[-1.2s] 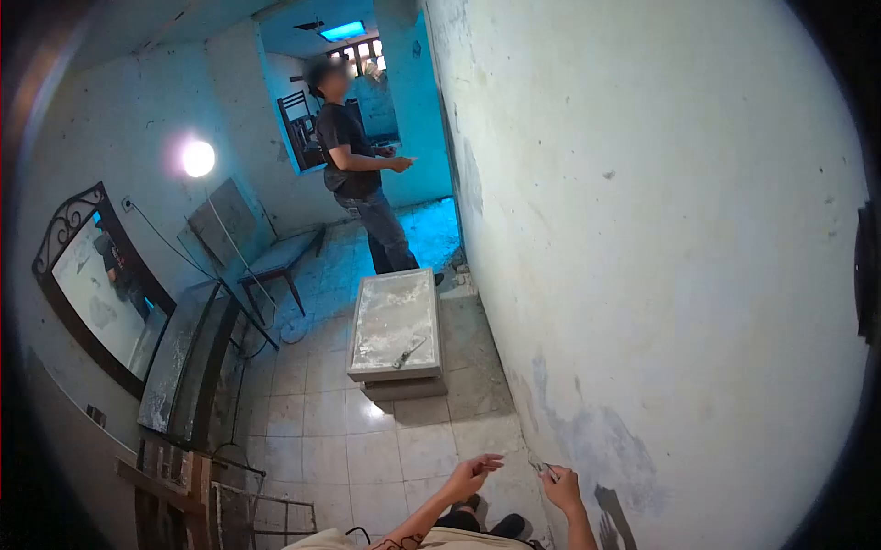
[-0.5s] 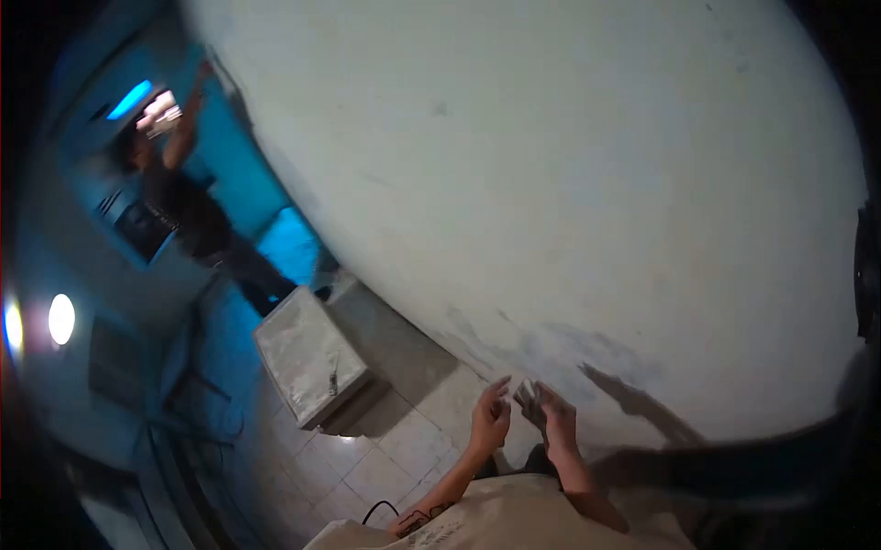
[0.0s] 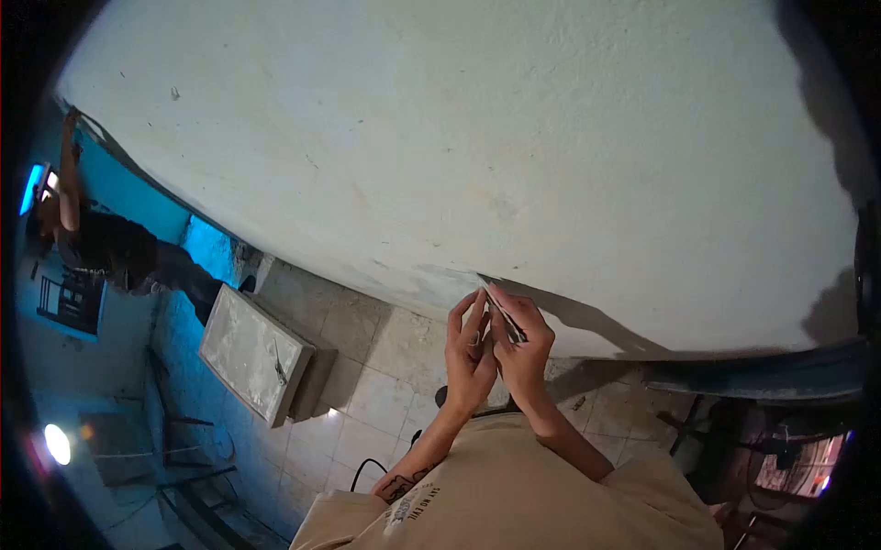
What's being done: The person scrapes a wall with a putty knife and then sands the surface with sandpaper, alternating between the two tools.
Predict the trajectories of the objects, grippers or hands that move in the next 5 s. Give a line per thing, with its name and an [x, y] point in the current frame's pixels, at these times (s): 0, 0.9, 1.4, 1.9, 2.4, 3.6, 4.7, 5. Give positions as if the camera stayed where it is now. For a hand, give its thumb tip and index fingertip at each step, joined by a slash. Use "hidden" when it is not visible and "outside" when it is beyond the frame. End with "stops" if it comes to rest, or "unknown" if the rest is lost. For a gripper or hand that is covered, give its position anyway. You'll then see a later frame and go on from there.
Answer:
small metal putty knife: [501, 312] [475, 292] [476, 294] [483, 295] [465, 294] [474, 290] [474, 287] [466, 286]
left hand: [487, 332]/[484, 291] [470, 328]/[471, 291] [465, 328]/[475, 289] [468, 334]/[480, 293] [455, 334]/[460, 285] [466, 344]/[475, 296] [467, 339]/[468, 281] [458, 335]/[458, 280]
right hand: [498, 313]/[495, 286] [478, 307]/[463, 295] [477, 308]/[464, 302] [486, 311]/[471, 310] [466, 310]/[459, 318] [484, 309]/[472, 312] [483, 307]/[474, 309] [474, 307]/[464, 307]

